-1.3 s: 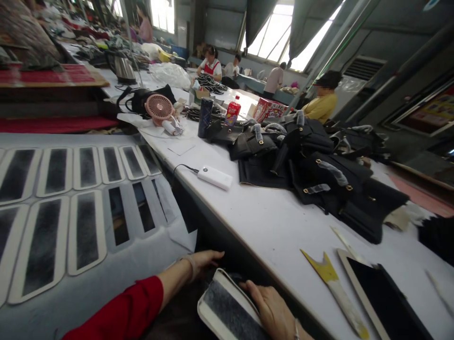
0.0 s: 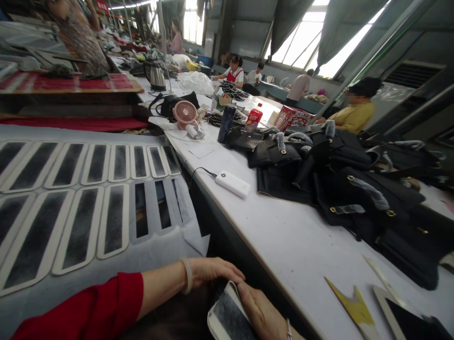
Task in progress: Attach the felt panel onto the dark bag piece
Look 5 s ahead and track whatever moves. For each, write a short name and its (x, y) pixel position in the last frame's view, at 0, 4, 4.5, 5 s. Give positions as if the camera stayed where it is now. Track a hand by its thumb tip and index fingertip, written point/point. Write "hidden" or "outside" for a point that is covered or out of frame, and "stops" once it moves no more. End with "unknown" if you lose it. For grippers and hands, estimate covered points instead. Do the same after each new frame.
grey felt panel with cream border: (233, 319) outside outside outside
dark bag piece: (216, 293) (268, 318) outside outside
left hand: (242, 284)/(246, 280) outside outside outside

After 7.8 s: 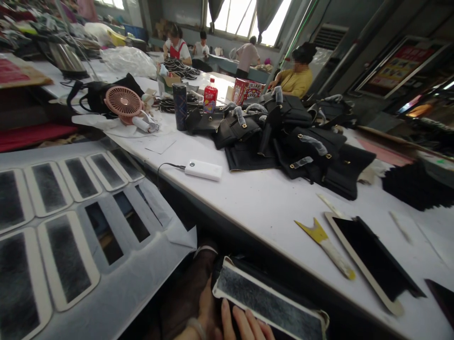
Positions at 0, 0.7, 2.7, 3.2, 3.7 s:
grey felt panel with cream border: hidden (277, 306) (305, 335) (315, 334) (313, 331)
dark bag piece: hidden (279, 281) outside (336, 339) (333, 332)
yellow notched scraper tool: (325, 244) (325, 244) outside outside outside

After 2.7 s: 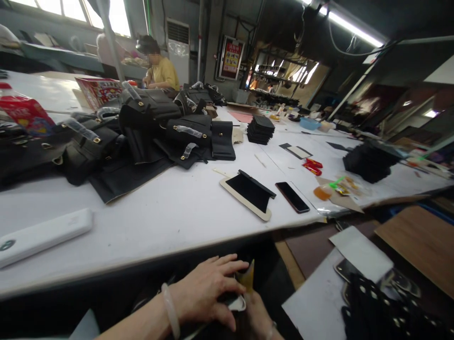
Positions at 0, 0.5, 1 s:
grey felt panel with cream border: (213, 319) (221, 306) (220, 304)
dark bag piece: (221, 329) (235, 290) (233, 285)
yellow notched scraper tool: (246, 283) (257, 313) (249, 308)
left hand: outside/(251, 297) (231, 328)/(241, 298) (226, 320)/(242, 298)
right hand: (240, 290)/(239, 295) (260, 312)/(249, 335) (250, 308)/(247, 329)

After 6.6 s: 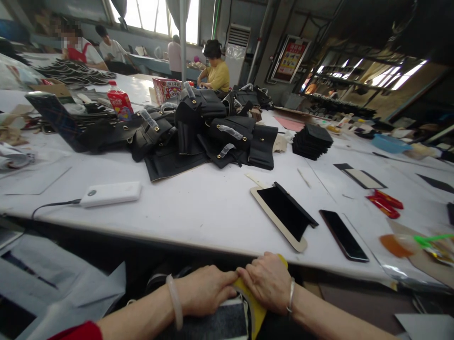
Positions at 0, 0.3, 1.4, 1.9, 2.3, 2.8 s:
grey felt panel with cream border: (209, 321) (206, 326) (194, 327) (184, 326) (150, 325) (128, 334)
dark bag piece: (195, 307) (192, 308) outside (185, 304) (166, 296) (141, 309)
yellow notched scraper tool: (258, 297) (258, 305) (265, 309) (241, 278) (203, 280) (149, 282)
left hand: (235, 292)/(235, 294) (236, 295)/(235, 293) (233, 295)/(231, 307) (202, 276)/(206, 282) (118, 309)/(142, 293) (114, 317)/(129, 313)
right hand: (238, 268)/(251, 283) (239, 269)/(252, 287) (265, 296)/(255, 327) (242, 287)/(237, 279) unknown

